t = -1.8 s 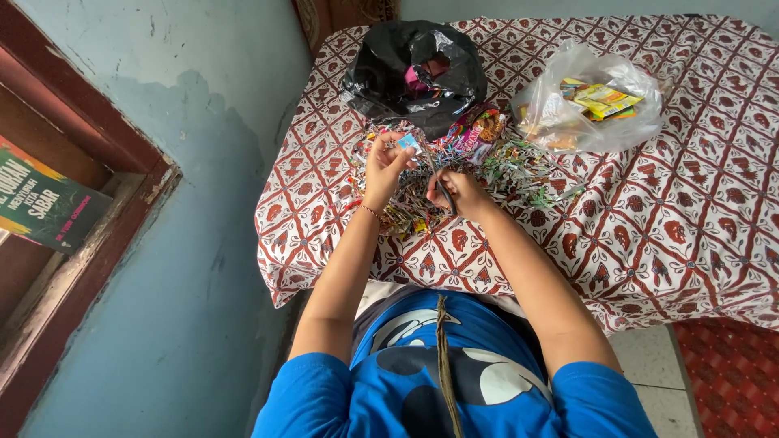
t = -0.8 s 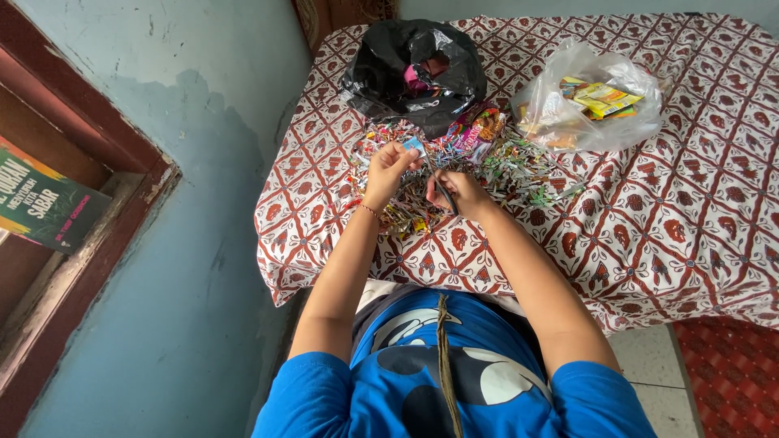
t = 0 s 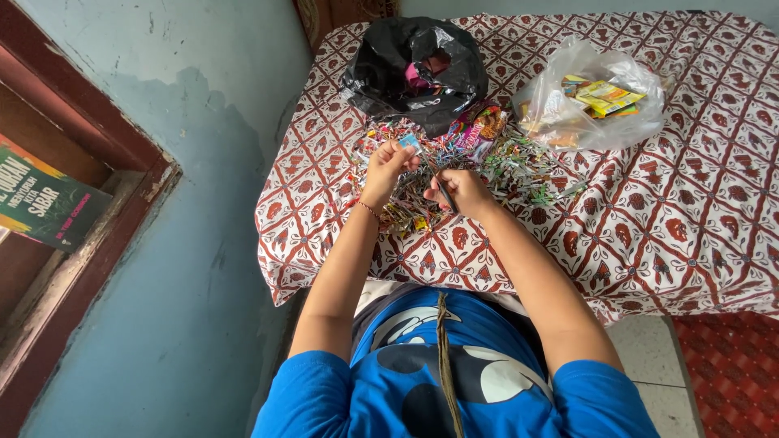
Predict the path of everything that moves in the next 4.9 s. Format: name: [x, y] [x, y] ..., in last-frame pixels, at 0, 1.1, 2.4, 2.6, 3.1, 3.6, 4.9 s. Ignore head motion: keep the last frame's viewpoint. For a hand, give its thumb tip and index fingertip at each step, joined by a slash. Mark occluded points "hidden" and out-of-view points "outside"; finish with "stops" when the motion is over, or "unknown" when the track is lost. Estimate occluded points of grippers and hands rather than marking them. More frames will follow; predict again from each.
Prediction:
black-handled scissors: [437, 178] [477, 145] [471, 148] [474, 151] [472, 150] [459, 148] [435, 177]
small blue wrapper piece: [409, 144] [443, 164] [441, 166] [444, 169] [444, 160] [425, 151] [414, 145]
left hand: [411, 147]/[405, 154] [419, 205]/[401, 131] [407, 205]/[403, 132] [405, 192]/[398, 119] [455, 170]/[446, 153] [419, 150]/[421, 149] [410, 146]/[409, 151]
right hand: [421, 192]/[432, 191] [448, 164]/[463, 155] [448, 166]/[458, 155] [450, 169]/[460, 158] [449, 167]/[458, 156] [440, 168]/[447, 150] [425, 191]/[426, 188]

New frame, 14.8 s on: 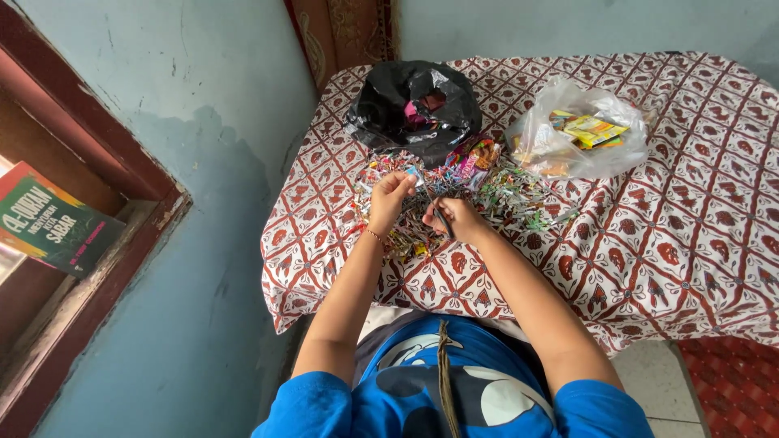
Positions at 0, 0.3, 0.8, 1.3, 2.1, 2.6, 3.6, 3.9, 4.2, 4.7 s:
black-handled scissors: [435, 204] [434, 205] [440, 192] [440, 189] [437, 193] [438, 192] [434, 199] [430, 205] stops
small blue wrapper piece: [413, 174] [408, 173] [416, 180] [421, 188] [416, 180] [413, 183] [409, 178] stops
left hand: [414, 176]/[414, 178] [407, 173]/[410, 174] [417, 181]/[412, 178] [413, 184]/[417, 177] [416, 187]/[408, 165] [406, 180]/[403, 176] [407, 181]/[398, 174] [408, 179]/[403, 165] stops

